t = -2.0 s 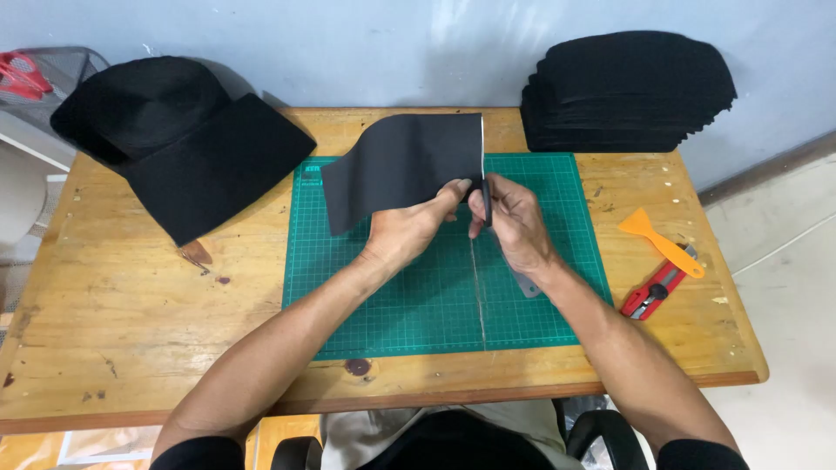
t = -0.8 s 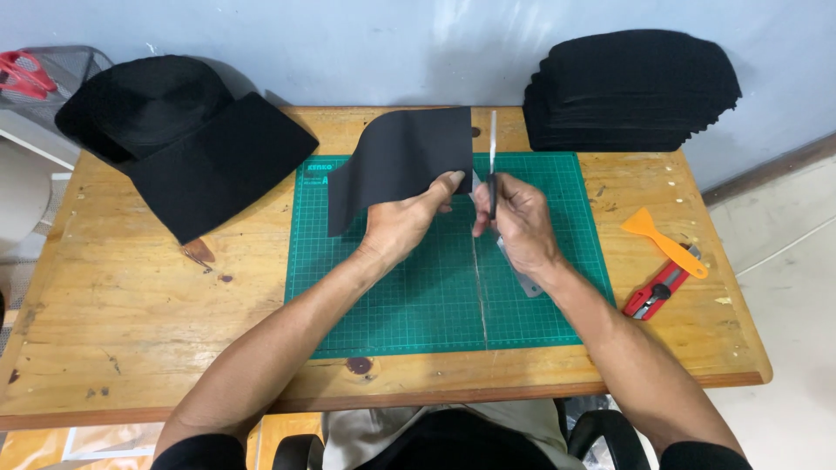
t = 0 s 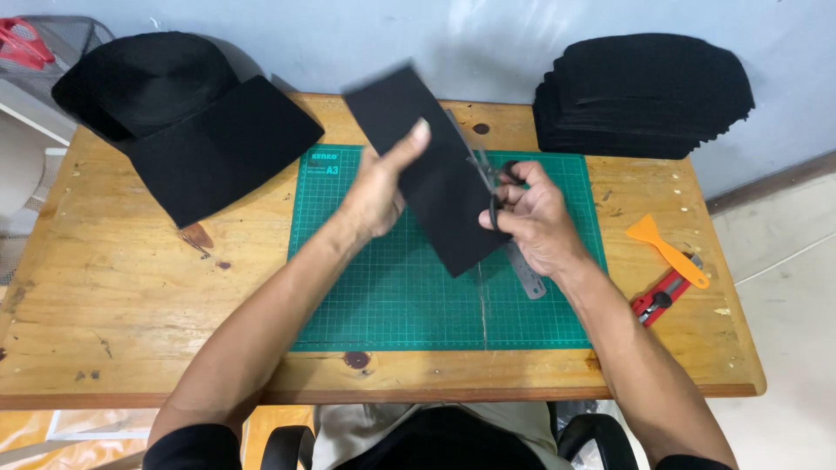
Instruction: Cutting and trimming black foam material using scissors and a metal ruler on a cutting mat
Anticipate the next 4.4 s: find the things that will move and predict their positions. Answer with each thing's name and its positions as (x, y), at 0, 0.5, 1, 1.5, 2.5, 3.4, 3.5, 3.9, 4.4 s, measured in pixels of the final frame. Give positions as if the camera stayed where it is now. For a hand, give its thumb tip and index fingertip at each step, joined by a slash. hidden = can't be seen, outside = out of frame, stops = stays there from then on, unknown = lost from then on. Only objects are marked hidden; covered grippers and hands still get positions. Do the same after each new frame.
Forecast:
black rectangular foam sheet: (428, 170) (390, 223) (433, 201) (394, 171) (316, 123) (326, 113) (322, 120) (316, 131) (320, 135)
black-handled scissors: (485, 170) (509, 161) (502, 169) (514, 163) (476, 187) (470, 189) stops
left hand: (437, 124)/(428, 121) (424, 142)/(417, 146) (448, 185)/(424, 155) (474, 189)/(465, 176) (452, 137)/(436, 126) (470, 141)/(434, 131) (467, 143)/(436, 134) stops
right hand: (477, 214)/(502, 173) (486, 190)/(508, 173) (485, 196)/(513, 179) (489, 192)/(515, 171) (471, 208)/(468, 227) (464, 211)/(462, 228) (464, 211)/(463, 225) (461, 212)/(456, 229) (459, 213)/(455, 232)

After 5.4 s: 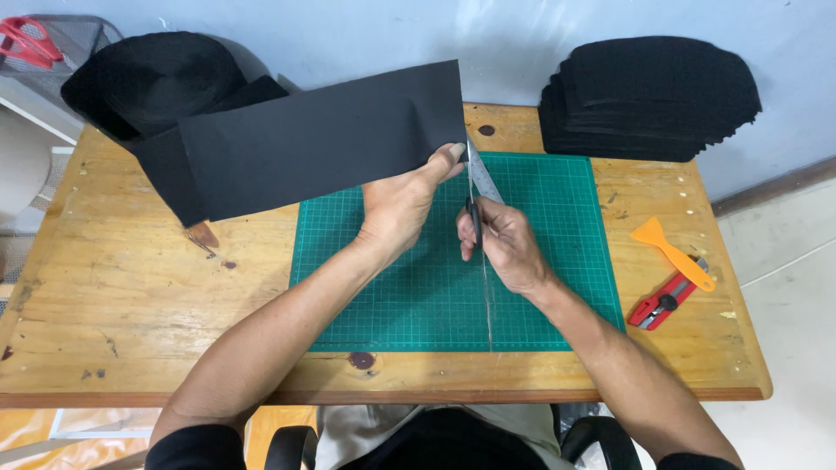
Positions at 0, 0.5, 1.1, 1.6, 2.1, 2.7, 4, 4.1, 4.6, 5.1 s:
black rectangular foam sheet: (329, 137) (333, 137) (339, 135) (340, 136) (348, 143) (388, 141) (416, 189) (425, 195) (382, 235) (379, 238)
black-handled scissors: (472, 196) (474, 196) (476, 192) (476, 191) (507, 175) (524, 168) (534, 177) (532, 169) (482, 185) (494, 188)
left hand: (469, 149)/(451, 141) (476, 149)/(453, 145) (475, 150)/(454, 147) (475, 151)/(454, 151) (484, 157)/(447, 150) (481, 166)/(446, 144) (464, 173)/(474, 181) (502, 205)/(494, 188) (430, 192)/(459, 182) (466, 173)/(469, 177)
right hand: (459, 217)/(461, 233) (463, 218)/(465, 231) (465, 214)/(467, 231) (464, 212)/(466, 230) (487, 192)/(479, 211) (491, 193)/(505, 187) (496, 198)/(518, 186) (503, 196)/(529, 186) (467, 215)/(491, 203) (471, 215)/(492, 206)

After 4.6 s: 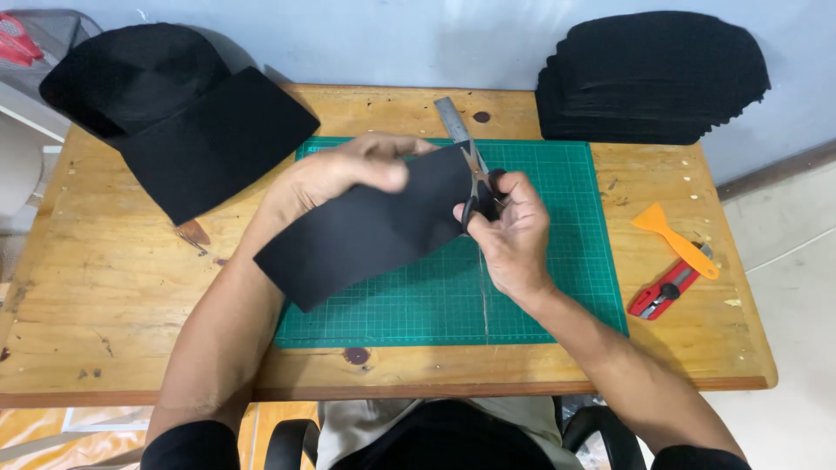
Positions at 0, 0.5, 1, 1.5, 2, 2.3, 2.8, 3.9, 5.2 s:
black rectangular foam sheet: (372, 228) (369, 231) (362, 228) (406, 211) (413, 205) (423, 189) (400, 165) (411, 171) (412, 172)
black-handled scissors: (475, 174) (487, 177) (496, 164) (504, 172) (497, 167) (505, 162) (488, 169) (486, 179) (489, 177)
left hand: (416, 183)/(449, 172) (457, 162)/(460, 166) (426, 186)/(430, 176) (413, 184)/(426, 176) (443, 151)/(428, 181) (447, 128)/(438, 150) (422, 96)/(403, 126) (437, 110)/(431, 120) (437, 106)/(431, 119)
right hand: (461, 206)/(485, 193) (463, 206)/(485, 195) (469, 193)/(471, 191) (479, 199)/(509, 183) (467, 198)/(496, 184) (480, 187)/(497, 181) (479, 199)/(477, 209) (469, 200)/(473, 213) (477, 199)/(472, 212)

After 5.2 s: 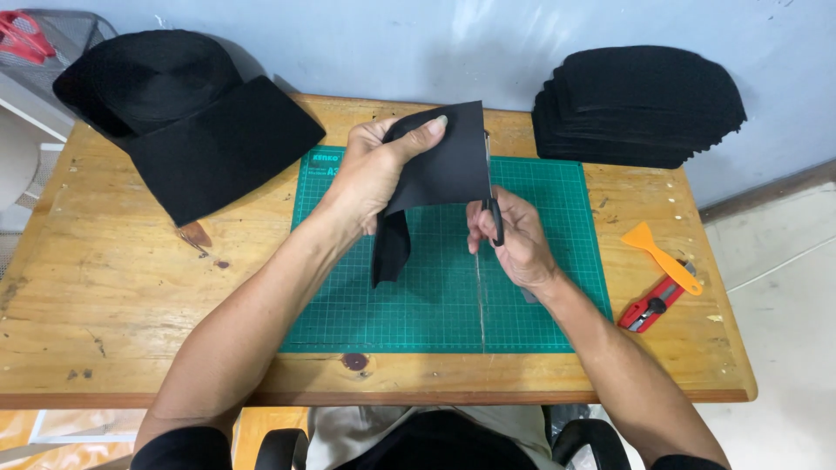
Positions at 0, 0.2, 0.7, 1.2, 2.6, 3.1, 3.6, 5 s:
black rectangular foam sheet: (421, 183) (419, 185) (424, 192) (425, 192) (429, 198) (428, 198) (428, 200) (416, 179)
left hand: (448, 121)/(441, 133) (453, 126)/(447, 137) (456, 135)/(452, 141) (456, 135)/(451, 145) (459, 144)/(456, 152) (458, 146)/(455, 155) (458, 147)/(454, 155) (439, 115)/(437, 126)

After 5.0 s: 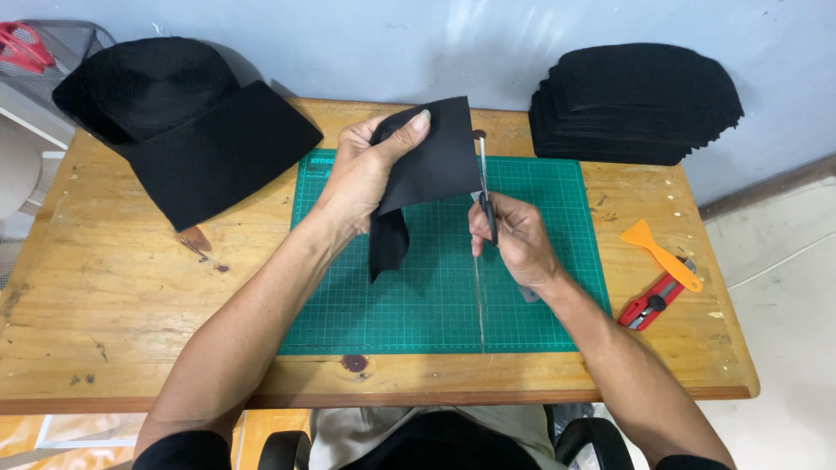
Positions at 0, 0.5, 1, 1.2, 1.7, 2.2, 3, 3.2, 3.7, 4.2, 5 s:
black rectangular foam sheet: (411, 180) (397, 168) (427, 197) (418, 173) (420, 188) (438, 242) (409, 236) (411, 236) (409, 240) (411, 242) (434, 254)
black-handled scissors: (485, 191) (476, 201) (518, 178) (579, 160) (569, 165) (498, 180) (482, 198) (479, 197) (469, 205) (470, 205) (476, 202)
left hand: (433, 116)/(431, 127) (415, 100)/(410, 118) (446, 135)/(450, 151) (414, 120)/(434, 120) (423, 142)/(429, 135) (470, 199)/(466, 174) (452, 160)/(442, 138) (452, 160)/(441, 139) (445, 162)/(426, 149) (446, 162)/(426, 149) (469, 173)/(447, 166)
right hand: (473, 217)/(475, 231) (469, 227)/(470, 239) (487, 208)/(497, 194) (551, 182)/(534, 172) (527, 190)/(518, 174) (472, 205)/(507, 181) (476, 223)/(478, 234) (473, 223)/(477, 233) (461, 225)/(468, 236) (461, 226)/(470, 237) (460, 230)/(458, 237)

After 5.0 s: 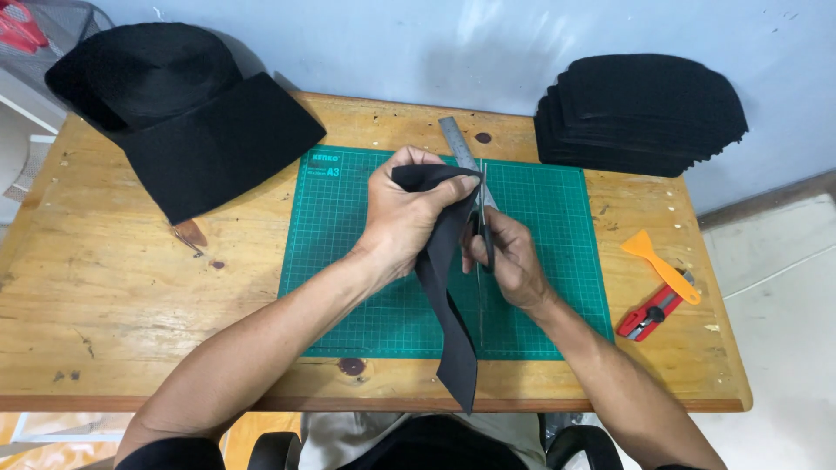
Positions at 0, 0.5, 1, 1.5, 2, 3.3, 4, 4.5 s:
black rectangular foam sheet: (439, 261) (440, 264) (440, 266) (442, 269) (435, 269) (396, 267) (389, 267) (387, 264)
black-handled scissors: (482, 209) (484, 210) (483, 211) (487, 214) (488, 215) (480, 225) stops
left hand: (478, 180)/(455, 172) (491, 184)/(463, 178) (474, 182)/(450, 173) (478, 185)/(454, 179) (477, 188)/(457, 176) (460, 197)/(451, 175) stops
right hand: (466, 237)/(462, 244) (468, 238)/(463, 242) (464, 236)/(462, 237) (463, 233)/(454, 222) (465, 243)/(457, 237) (466, 258)/(459, 258) stops

